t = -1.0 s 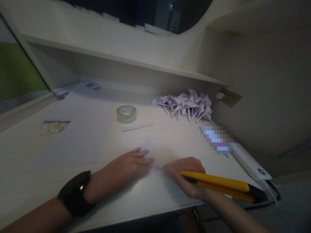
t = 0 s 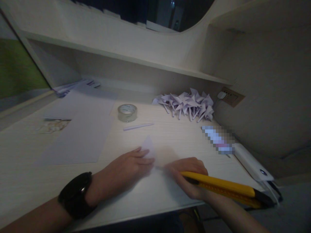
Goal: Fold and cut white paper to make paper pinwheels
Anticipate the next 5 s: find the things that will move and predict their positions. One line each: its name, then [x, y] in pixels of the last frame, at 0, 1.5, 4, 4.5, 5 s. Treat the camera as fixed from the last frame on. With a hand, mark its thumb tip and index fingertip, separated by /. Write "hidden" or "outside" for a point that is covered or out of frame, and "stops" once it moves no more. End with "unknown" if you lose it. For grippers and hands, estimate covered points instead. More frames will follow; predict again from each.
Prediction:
yellow utility knife: [217, 184] [217, 185] hidden [218, 186] [221, 173]

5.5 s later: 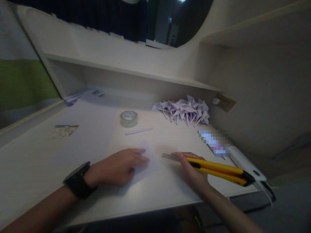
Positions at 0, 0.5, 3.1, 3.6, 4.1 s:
yellow utility knife: [211, 168] [210, 167] hidden [214, 184] [215, 185]
folded white paper square: [143, 164] hidden [133, 162] stops

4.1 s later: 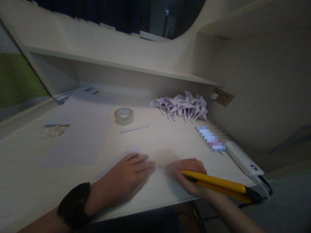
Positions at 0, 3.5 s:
yellow utility knife: [212, 183] [217, 172]
right hand: [175, 170]/[168, 171] [181, 156]/[175, 159]

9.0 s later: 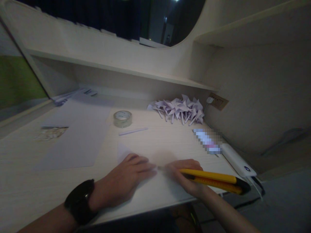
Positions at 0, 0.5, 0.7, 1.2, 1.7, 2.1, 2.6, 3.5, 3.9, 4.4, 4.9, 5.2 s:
folded white paper square: [129, 163] [129, 163] [129, 163] [130, 163] [130, 163] [130, 165] [132, 180] [133, 176] stops
left hand: [144, 178]/[162, 175] [145, 179]/[161, 175] [144, 178]/[161, 175] [144, 179]/[160, 175] [147, 176]/[160, 174] [151, 173]/[154, 172] [152, 173]/[147, 166] [149, 165]/[148, 165] [148, 165]/[147, 166] [149, 165]/[148, 167] [149, 166]/[148, 168] [152, 167]/[151, 169]

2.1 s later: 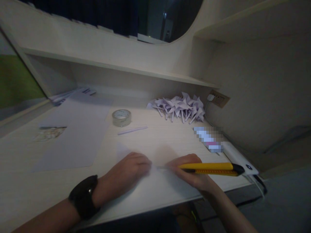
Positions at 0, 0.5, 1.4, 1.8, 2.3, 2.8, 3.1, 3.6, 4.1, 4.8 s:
folded white paper square: [129, 164] [132, 180] [133, 176] stops
left hand: [151, 172]/[154, 172] [152, 172]/[147, 165] [149, 164]/[148, 164] [148, 164]/[147, 165] [149, 164]/[148, 166] [149, 165]/[148, 167] [152, 166]/[151, 168] stops

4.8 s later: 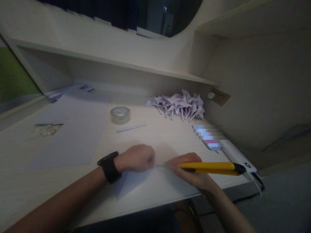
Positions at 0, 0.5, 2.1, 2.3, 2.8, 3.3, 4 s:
yellow utility knife: [207, 168] [212, 167] [165, 119] [166, 120] [164, 121] stops
folded white paper square: [133, 175] [138, 163] [145, 135] [146, 135] [138, 138] [137, 132] [138, 133]
left hand: [151, 164]/[150, 167] [155, 146]/[154, 149] [148, 148]/[143, 126] [144, 138]/[143, 127] [132, 123]/[136, 127] [123, 123]/[127, 124] [133, 127]/[138, 123]
right hand: [175, 167]/[171, 168] [183, 150]/[180, 146] [153, 127]/[156, 132] [152, 125]/[155, 132] [150, 128]/[150, 134] [148, 133]/[148, 129] [149, 133]/[148, 128]

